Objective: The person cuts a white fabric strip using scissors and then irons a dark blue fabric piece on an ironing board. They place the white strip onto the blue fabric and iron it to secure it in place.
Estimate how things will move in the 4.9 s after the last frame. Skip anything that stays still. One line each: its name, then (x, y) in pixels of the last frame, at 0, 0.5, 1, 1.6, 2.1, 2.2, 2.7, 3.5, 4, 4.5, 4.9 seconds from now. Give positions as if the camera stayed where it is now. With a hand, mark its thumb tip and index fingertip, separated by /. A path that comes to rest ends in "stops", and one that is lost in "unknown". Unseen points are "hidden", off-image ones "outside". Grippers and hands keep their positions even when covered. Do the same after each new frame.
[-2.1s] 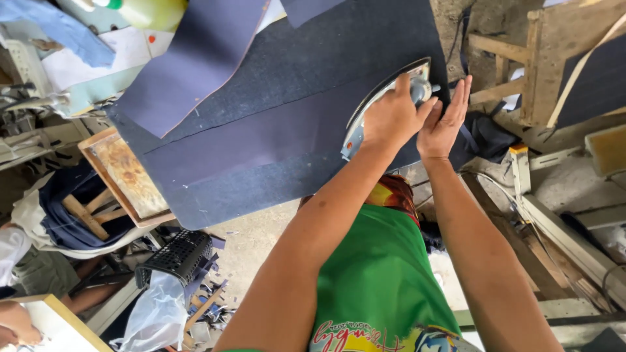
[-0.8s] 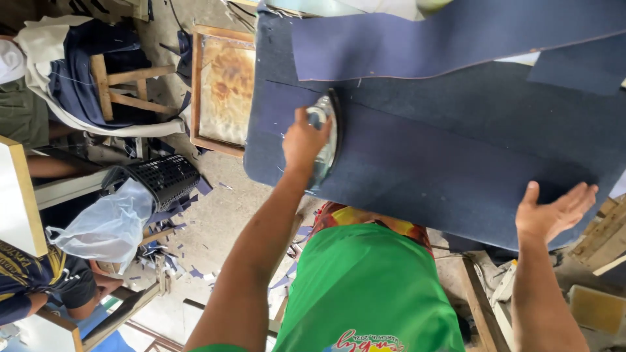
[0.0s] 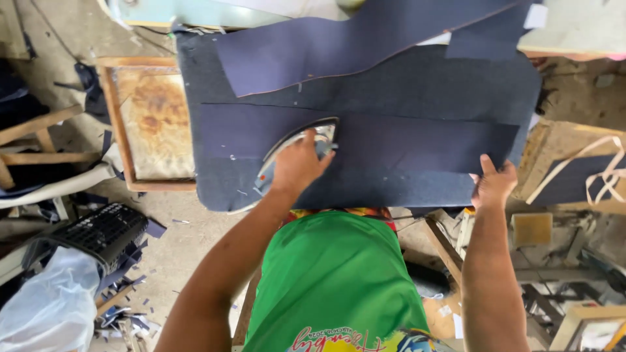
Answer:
blue and silver clothes iron: (296, 154) (402, 147) (401, 153) (304, 151) (300, 156) (330, 160) (402, 150) (406, 148) (405, 156) (382, 143) (275, 147)
rectangular dark blue fabric piece: (357, 140) (357, 140) (357, 140) (357, 140) (357, 140) (357, 140) (357, 140) (357, 140) (357, 140) (348, 130) (373, 138)
left hand: (333, 152)/(312, 136) (451, 152)/(435, 129) (449, 156)/(432, 134) (325, 134)/(296, 126) (332, 154)/(308, 137) (368, 161)/(348, 140) (448, 153)/(430, 132) (455, 151)/(435, 129) (452, 157)/(432, 135) (428, 141)/(405, 118) (279, 127)/(254, 123)
right hand: (483, 154)/(494, 154) (488, 160)/(495, 163) (488, 157)/(495, 161) (507, 157)/(497, 162) (455, 161)/(458, 167) (458, 161)/(458, 166) (456, 164)/(456, 167) (497, 158)/(510, 151) (488, 155)/(503, 144) (481, 156)/(495, 157) (488, 160)/(496, 155)

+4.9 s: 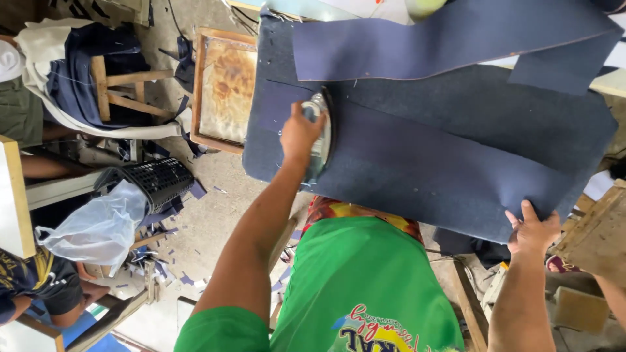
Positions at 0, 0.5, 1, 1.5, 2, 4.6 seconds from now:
blue and silver clothes iron: (316, 135) (250, 120) (239, 116) (232, 119) (227, 119) (227, 119)
rectangular dark blue fabric piece: (411, 152) (440, 159) (572, 158) (424, 153) (397, 150) (391, 156)
left hand: (324, 115)/(303, 108) (231, 83)/(221, 90) (230, 89)/(212, 86) (214, 100)/(190, 84) (323, 174)/(328, 151) (482, 244)/(499, 248)
right hand: (526, 201)/(537, 198) (588, 236)/(595, 226) (537, 230)/(540, 243) (295, 150)/(302, 160) (452, 173)/(478, 165) outside

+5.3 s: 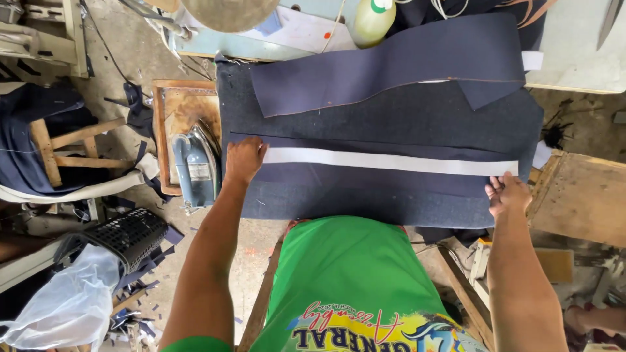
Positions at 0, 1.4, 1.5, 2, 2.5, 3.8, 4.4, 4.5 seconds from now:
long white fabric strip: (381, 161) (383, 157) (385, 157) (380, 156) (373, 154) (367, 154) (377, 157) (377, 157)
left hand: (266, 145)/(258, 150) (253, 156)/(256, 143) (254, 159)/(256, 144) (281, 174)/(277, 153) (271, 172)/(271, 151) (265, 171)/(265, 149) stops
right hand: (506, 171)/(506, 176) (307, 182)/(317, 154) (306, 183)/(313, 155) (305, 183)/(309, 159) (289, 177)/(296, 152) stops

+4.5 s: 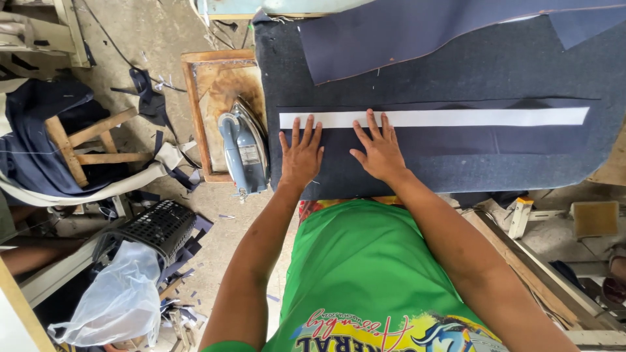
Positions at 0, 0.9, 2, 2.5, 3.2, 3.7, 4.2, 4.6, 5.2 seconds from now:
blue and silver clothes iron: (245, 148) (245, 148) (247, 148) (254, 139) (313, 127) (365, 125) (373, 126) (371, 127) (319, 141)
left hand: (322, 149)/(321, 123) (316, 148)/(318, 125) (250, 134)/(214, 120) (283, 153)/(268, 128) (340, 145)/(329, 122) (393, 144)/(382, 119) (393, 147)/(384, 123) (393, 147)/(383, 122) (341, 154)/(328, 133)
right hand: (351, 151)/(354, 123) (351, 151)/(355, 125) (353, 153)/(357, 127) (352, 152)/(356, 127) (377, 149)/(385, 120) (456, 133)/(468, 111) (455, 121)/(460, 116) (455, 118)/(459, 115) (454, 116)/(463, 104)

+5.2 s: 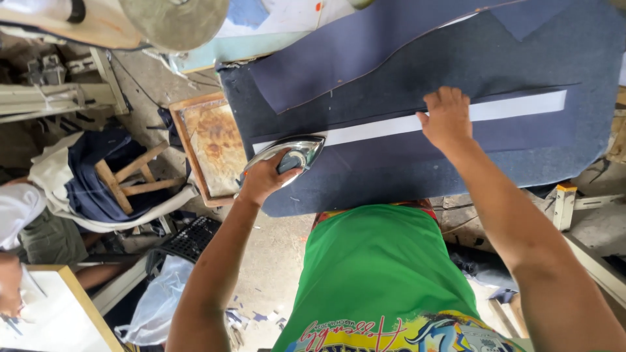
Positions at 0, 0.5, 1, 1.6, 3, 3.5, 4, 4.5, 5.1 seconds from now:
blue and silver clothes iron: (283, 160) (271, 173) (249, 175) (246, 181) (230, 178) (233, 167) (223, 175) (220, 176) (220, 168)
long white fabric strip: (409, 123) (408, 121) (408, 121) (406, 121) (394, 125) (396, 124) (394, 125) stops
left hand: (300, 171)/(290, 152) (290, 185)/(280, 165) (268, 184)/(254, 166) (261, 190)/(249, 173) (244, 189)/(236, 171) (254, 180)/(247, 161) (238, 187)/(232, 168) (235, 189)/(227, 170) (235, 182)/(228, 162)
right hand: (420, 116)/(427, 103) (343, 159)/(344, 137) (341, 162)/(344, 137) (327, 166)/(329, 141) (305, 144)/(309, 136) (305, 144)/(308, 136) (293, 149)/(293, 141) (287, 147)/(289, 138) (285, 160)/(287, 154)

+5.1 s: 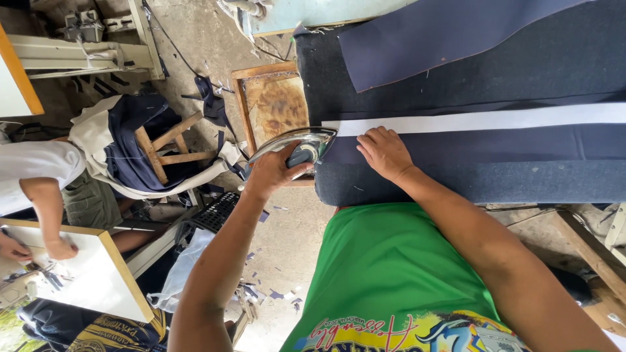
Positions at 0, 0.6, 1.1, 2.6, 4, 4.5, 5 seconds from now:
blue and silver clothes iron: (293, 151) (272, 165) (283, 156) (344, 126) (355, 131) (308, 142) (299, 143)
left hand: (311, 167)/(300, 144) (287, 165)/(262, 160) (302, 166)/(282, 152) (373, 148)/(350, 121) (375, 152)/(373, 119) (320, 153)/(309, 125) (315, 158)/(304, 132)
right hand: (359, 147)/(361, 141) (360, 150)/(361, 139) (356, 159)/(354, 133) (406, 150)/(420, 125) (436, 148)/(464, 119) stops

